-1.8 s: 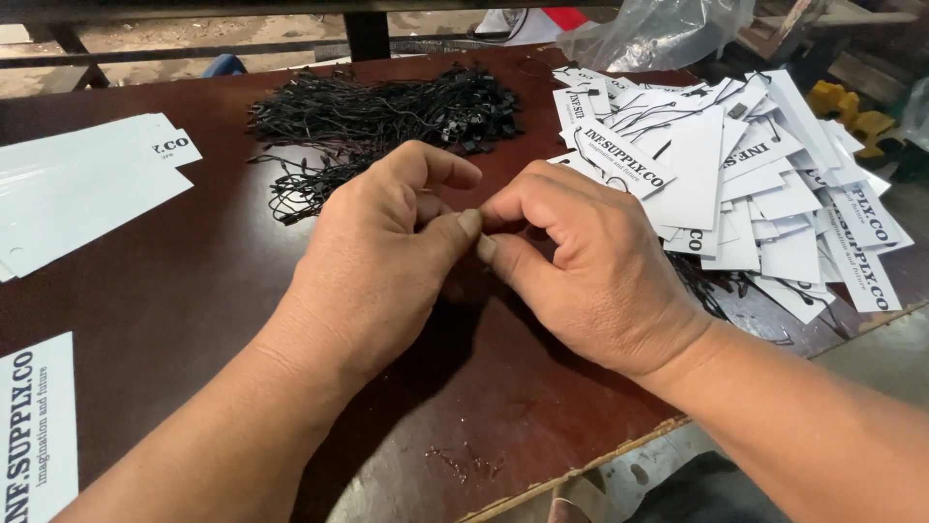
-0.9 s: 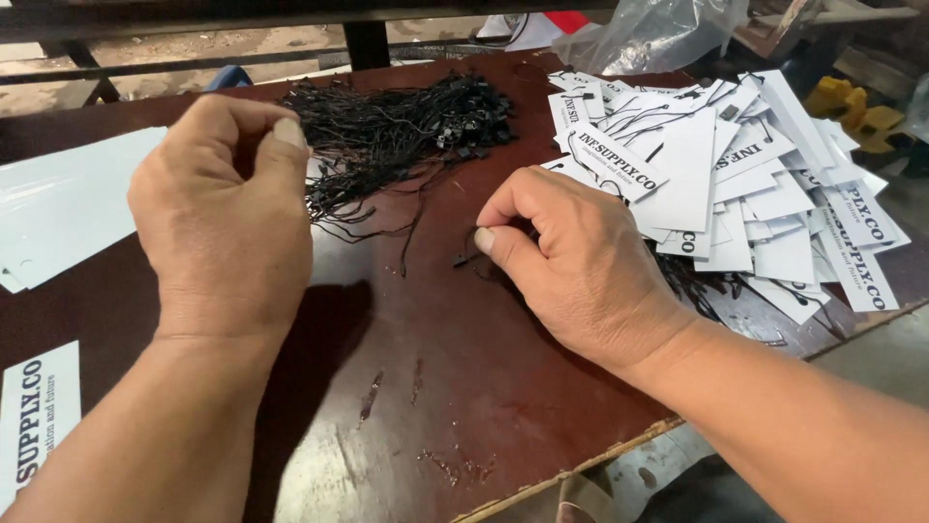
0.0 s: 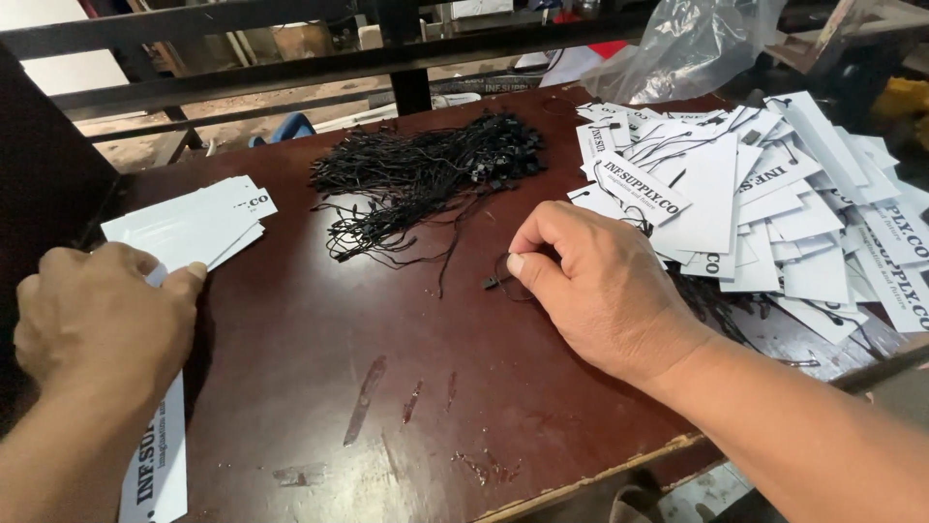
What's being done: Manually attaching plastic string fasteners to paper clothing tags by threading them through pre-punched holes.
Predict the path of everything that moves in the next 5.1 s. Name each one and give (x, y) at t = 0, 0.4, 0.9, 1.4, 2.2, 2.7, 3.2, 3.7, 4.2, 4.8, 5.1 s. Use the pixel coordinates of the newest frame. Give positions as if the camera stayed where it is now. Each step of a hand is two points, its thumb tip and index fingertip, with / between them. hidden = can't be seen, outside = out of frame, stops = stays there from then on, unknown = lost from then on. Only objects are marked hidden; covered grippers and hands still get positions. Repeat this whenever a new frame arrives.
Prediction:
white paper clothing tag: (196, 244) (200, 250) (177, 226) (236, 202) (474, 254) (487, 291) (491, 309) (546, 307) (566, 297) (547, 293) (552, 276)
black string fastener: (499, 272) (499, 272) (496, 272) (496, 268) (510, 249) hidden hidden hidden hidden (489, 209) (486, 201)
left hand: (193, 264)/(143, 266) (166, 260)/(142, 270) (133, 241)/(116, 246) (194, 215)/(201, 180) (471, 210)/(472, 179) (523, 231)/(525, 227) (518, 225)/(533, 250) (515, 238)/(508, 248) (514, 240)/(509, 261) (406, 191)/(409, 211) (344, 180)/(331, 201)
right hand: (521, 257)/(529, 268) (520, 259)/(528, 272) (518, 260)/(522, 273) (521, 249)/(527, 260) (519, 249)/(531, 260) (530, 224)/(539, 239) (532, 230)/(536, 245) (526, 236)/(522, 250) (533, 240)/(523, 264) (552, 224)/(561, 242) (571, 206)/(580, 222)

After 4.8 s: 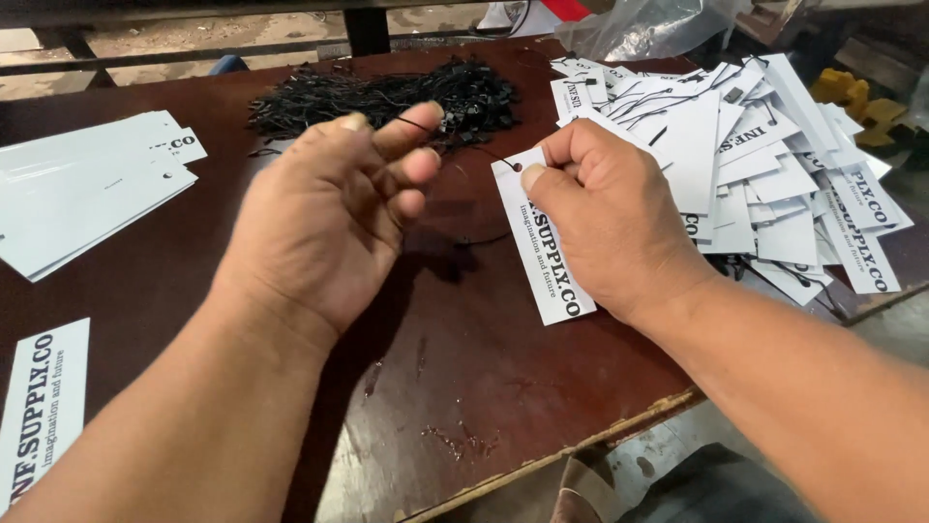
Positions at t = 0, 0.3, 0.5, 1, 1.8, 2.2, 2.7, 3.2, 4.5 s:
white paper clothing tag: (543, 240) (551, 219) (561, 218) (555, 181) (633, 81) (624, 126) stops
black string fastener: (467, 150) (462, 145) (485, 151) (566, 118) (658, 19) hidden hidden hidden hidden
black string fastener: (415, 207) (415, 207) (415, 207) (415, 207) (415, 207) (415, 207) (433, 185) (448, 167) (460, 197)
left hand: (370, 124)/(374, 147) (292, 109)/(275, 133) (274, 118)/(268, 119) (374, 160)/(380, 187) (379, 168)/(382, 192) (293, 157)/(305, 146) (430, 200)/(420, 216) (411, 197)/(404, 221) (446, 190)/(444, 195)
right hand: (534, 174)/(544, 193) (555, 155)/(565, 172) (560, 153)/(563, 142) (575, 163)/(578, 119) (679, 79)/(683, 19) (642, 112)/(639, 40) (512, 159)/(495, 146) (491, 156)/(514, 171) (464, 207)/(475, 218)

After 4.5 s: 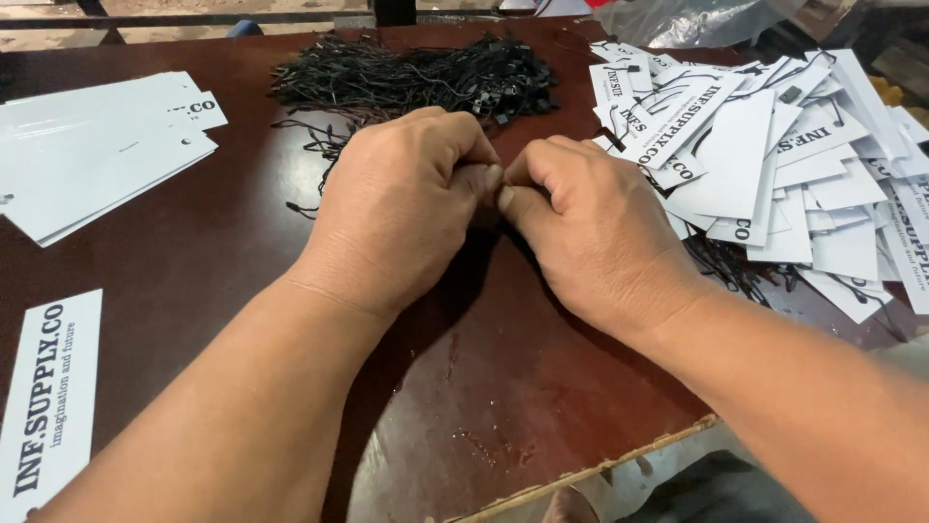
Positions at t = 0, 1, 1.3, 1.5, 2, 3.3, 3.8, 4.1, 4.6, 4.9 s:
white paper clothing tag: (116, 177) (116, 177) (116, 177) (116, 177) (116, 177) (102, 139) (411, 185) (526, 198) (496, 245) (497, 252)
black string fastener: (501, 182) (501, 179) (491, 179) (496, 154) (516, 184) (528, 206) (532, 205) (557, 140) (537, 167) hidden
left hand: (485, 173)/(482, 177) (502, 154)/(500, 150) (486, 174)/(500, 153) (509, 160)/(495, 152) (507, 159)/(508, 159) (87, 139)/(58, 164) (394, 215)/(407, 182) (507, 216)/(549, 171) (496, 224)/(532, 159) (521, 178)/(535, 174)
right hand: (505, 192)/(515, 205) (515, 199)/(509, 145) (502, 211)/(492, 173) (499, 216)/(508, 159) (504, 202)/(521, 214) (530, 180)/(533, 207) (542, 170)/(541, 195) (559, 156)/(554, 173) (554, 165)/(547, 183) (539, 171)/(542, 187)

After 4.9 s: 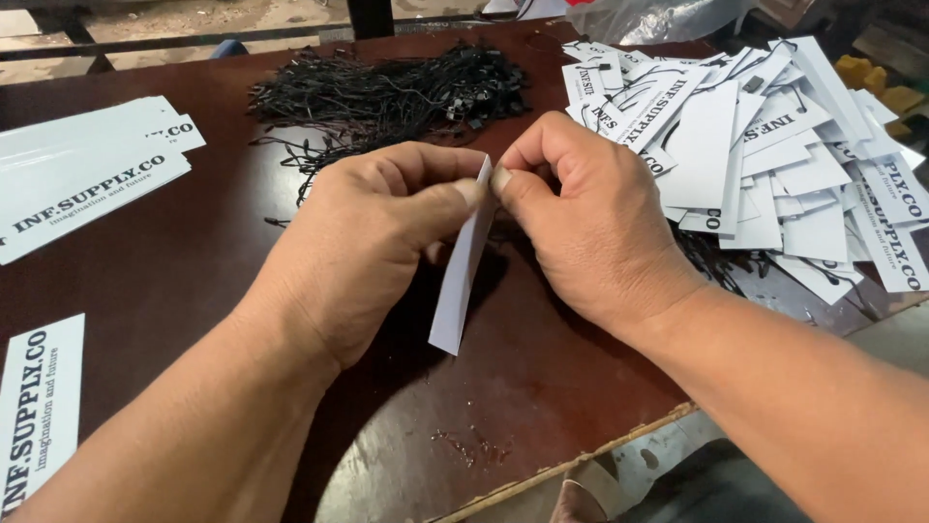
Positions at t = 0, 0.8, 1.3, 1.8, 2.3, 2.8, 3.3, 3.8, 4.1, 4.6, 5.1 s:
white paper clothing tag: (464, 259) (506, 264) (520, 258) (516, 242) (531, 223) (539, 207) (525, 233) (532, 215) (545, 202) (557, 200) (546, 217)
black string fastener: hidden hidden (468, 178) (437, 151) (493, 153) (480, 137) (471, 161) (434, 128) (491, 153) (519, 144) (507, 158)
left hand: (483, 185)/(499, 180) (477, 174)/(479, 202) (438, 171)/(445, 199) (346, 115)/(371, 130) (476, 204)/(469, 214) (413, 198)/(404, 205) (468, 188)/(468, 206) (376, 117)/(404, 155) (411, 136)/(425, 167) (478, 195)/(463, 236) (476, 200)/(460, 245)
right hand: (505, 176)/(508, 192) (481, 176)/(493, 199) (489, 198)/(505, 225) (503, 181)/(530, 214) (523, 165)/(544, 196) (546, 150)/(576, 189) (517, 174)/(523, 198) (535, 156)/(554, 190) (551, 143)/(564, 162) (580, 150)/(581, 116) (560, 157)/(556, 135)

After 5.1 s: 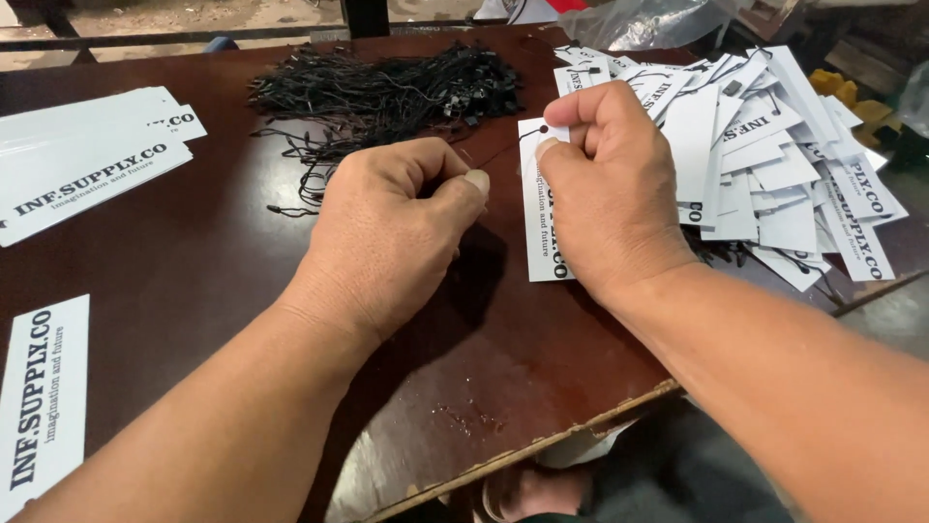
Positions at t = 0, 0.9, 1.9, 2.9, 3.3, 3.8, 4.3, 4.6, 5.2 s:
white paper clothing tag: (541, 203) (536, 213) (559, 122) (584, 154) stops
black string fastener: (504, 150) (500, 157) hidden (702, 130) stops
black string fastener: hidden hidden hidden (428, 158) (428, 158) (432, 162) (410, 172) (369, 175) (405, 163)
left hand: (477, 183)/(462, 225) (480, 194)/(455, 234) (492, 200)/(482, 238) (337, 134)/(361, 116) (314, 133)/(340, 103) (290, 124)/(270, 100) (281, 112)/(249, 116) (288, 118)/(266, 119) (375, 127)/(391, 85)
right hand: (555, 146)/(552, 126) (547, 159)/(543, 132) (572, 129)/(618, 60) (470, 123)/(453, 122) (492, 132)/(471, 124) (496, 139)/(475, 148) (434, 149)/(416, 154) (374, 166)/(380, 168) (414, 130)/(423, 133)

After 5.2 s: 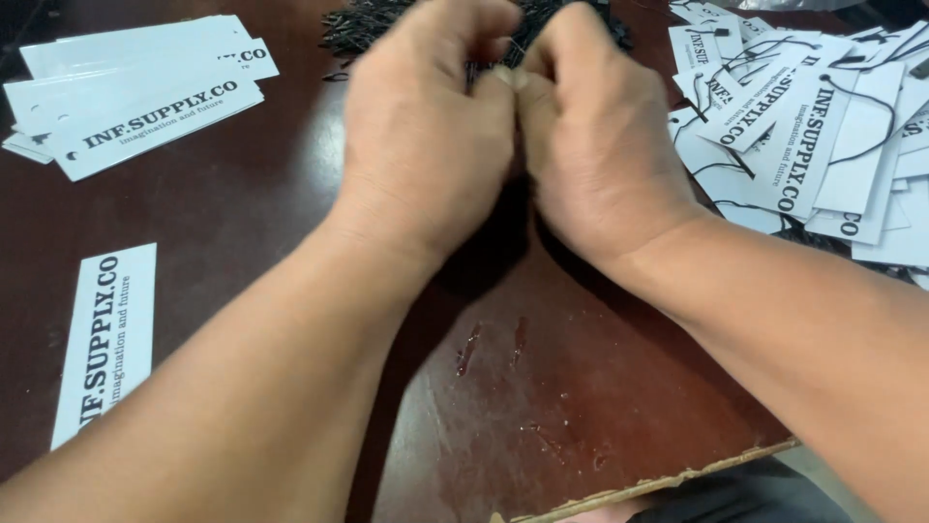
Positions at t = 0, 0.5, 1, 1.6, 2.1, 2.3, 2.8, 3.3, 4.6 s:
black string fastener: (510, 127) (552, 117) (556, 105) (573, 98) (555, 101) (547, 107) (593, 89) (600, 93) (608, 87)
left hand: (482, 79)/(508, 28) (505, 105)/(511, 106) (455, 144)/(479, 114) (553, 117)/(561, 83) (545, 117)/(552, 105) (551, 115)/(535, 120) (510, 82)/(504, 82) (442, 67)/(447, 35) (456, 24)/(440, 68)
right hand: (525, 88)/(536, 92) (603, 78)/(594, 94) (596, 99)/(594, 81) (590, 98)/(578, 108) (568, 87)/(573, 88) (558, 91)/(568, 96) (692, 17)/(683, 43) (658, 67)/(653, 39) (696, 73)/(692, 38)

